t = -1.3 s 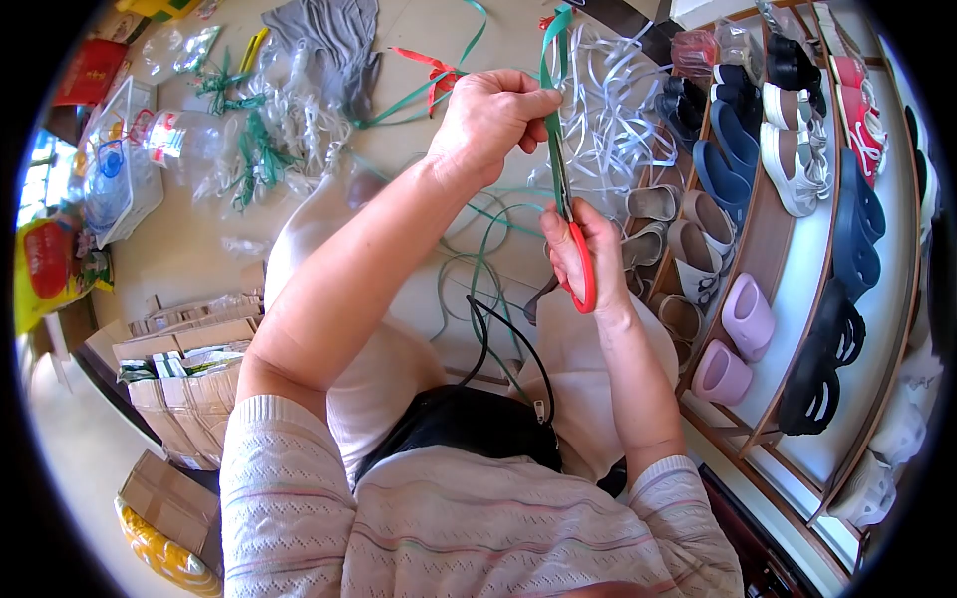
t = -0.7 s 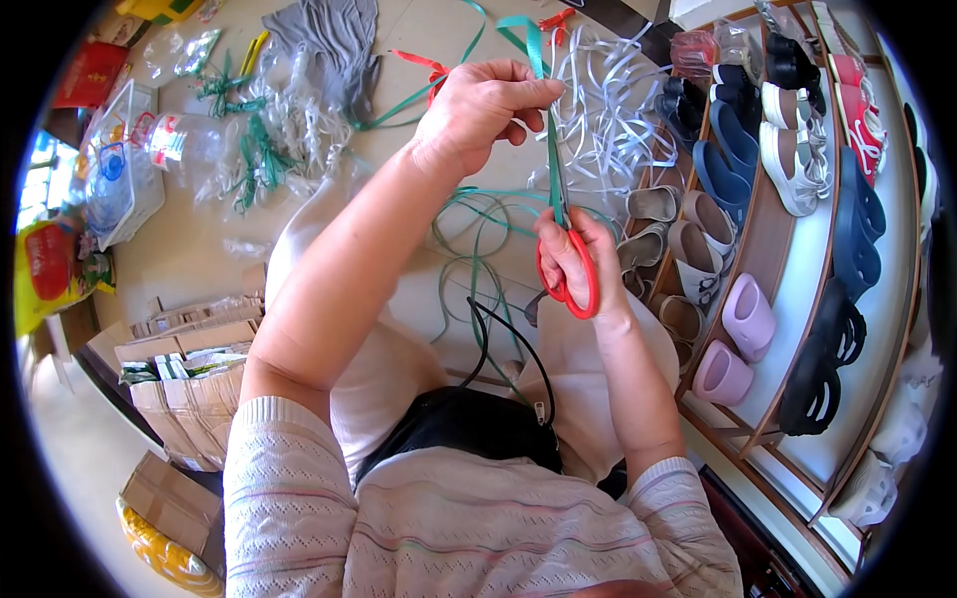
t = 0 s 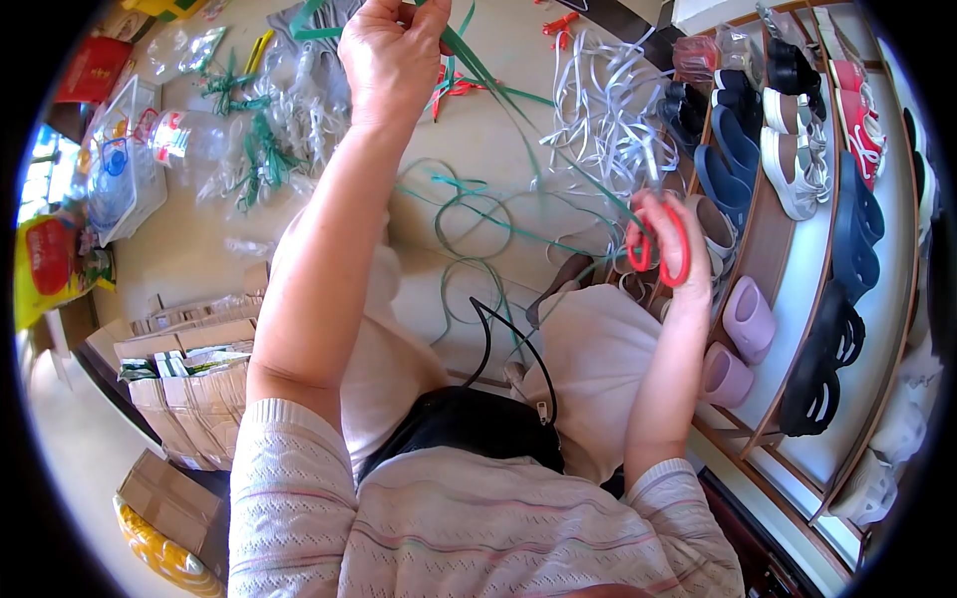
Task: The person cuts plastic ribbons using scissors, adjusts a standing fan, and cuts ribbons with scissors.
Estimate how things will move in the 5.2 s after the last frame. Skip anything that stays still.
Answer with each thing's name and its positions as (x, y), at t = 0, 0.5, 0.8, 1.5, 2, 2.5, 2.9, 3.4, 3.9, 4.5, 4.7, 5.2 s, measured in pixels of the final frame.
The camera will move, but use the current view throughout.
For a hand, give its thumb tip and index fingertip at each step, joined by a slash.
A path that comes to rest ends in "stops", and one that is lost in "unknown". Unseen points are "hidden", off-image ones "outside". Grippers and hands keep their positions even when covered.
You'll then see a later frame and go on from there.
red-handled scissors: (658, 214) (674, 217) (575, 233) (568, 223) (573, 225) (573, 224) (573, 223) (575, 222) (577, 223) (579, 221) (570, 229) (578, 228)
long green plastic ribbon: (456, 45) (494, 59) (520, 85) (542, 105) (545, 110) (542, 106) (547, 116) (550, 117) (549, 114) (556, 115) (541, 107) (549, 115)
left hand: outside (509, 34)/(503, 21) (532, 55)/(525, 46) (557, 82)/(547, 94) (558, 85)/(541, 104) (551, 76)/(538, 95) (559, 92)/(543, 111) (560, 92)/(546, 104) (552, 88)/(544, 98) (563, 103)/(551, 114) (540, 76)/(540, 89) (554, 89)/(556, 102)
right hand: (650, 195)/(637, 203) (649, 196)/(660, 180) (546, 225)/(543, 223) (545, 211)/(542, 225) (547, 211)/(546, 218) (541, 214)/(548, 219) (539, 215)/(550, 217) (543, 212)/(550, 214) (545, 212)/(553, 216) (549, 208)/(553, 214) (539, 220)/(544, 226) (548, 216)/(549, 223)

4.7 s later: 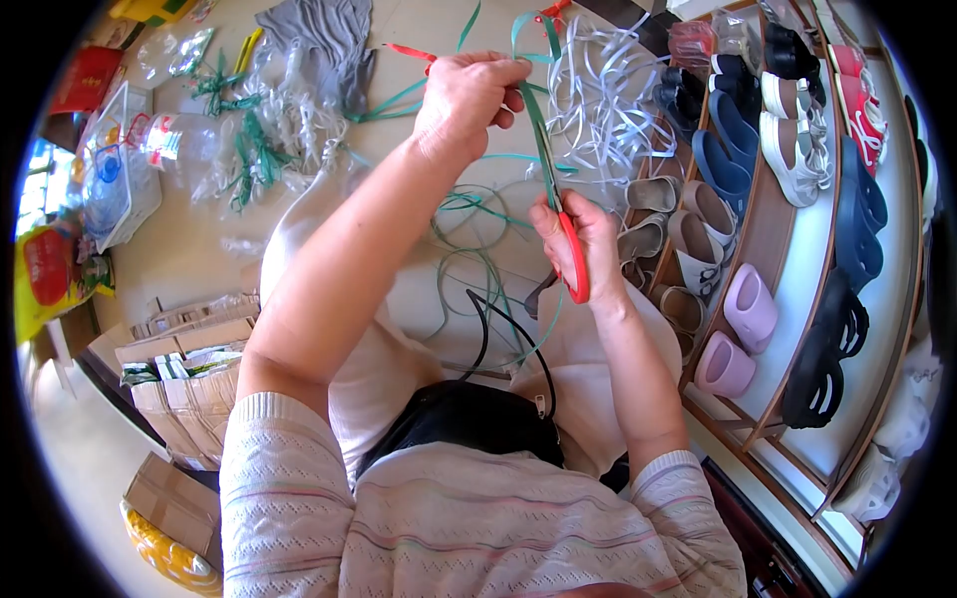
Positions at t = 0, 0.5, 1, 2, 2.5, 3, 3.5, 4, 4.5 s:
long green plastic ribbon: (528, 93) (536, 101) stops
left hand: (526, 61)/(527, 74) (541, 74)/(544, 87) (548, 97)/(550, 106) (534, 70)/(540, 80) (543, 83)/(545, 92) (538, 78)/(544, 94) (546, 93)/(550, 107) (546, 83)/(540, 96) (545, 83)/(535, 97)

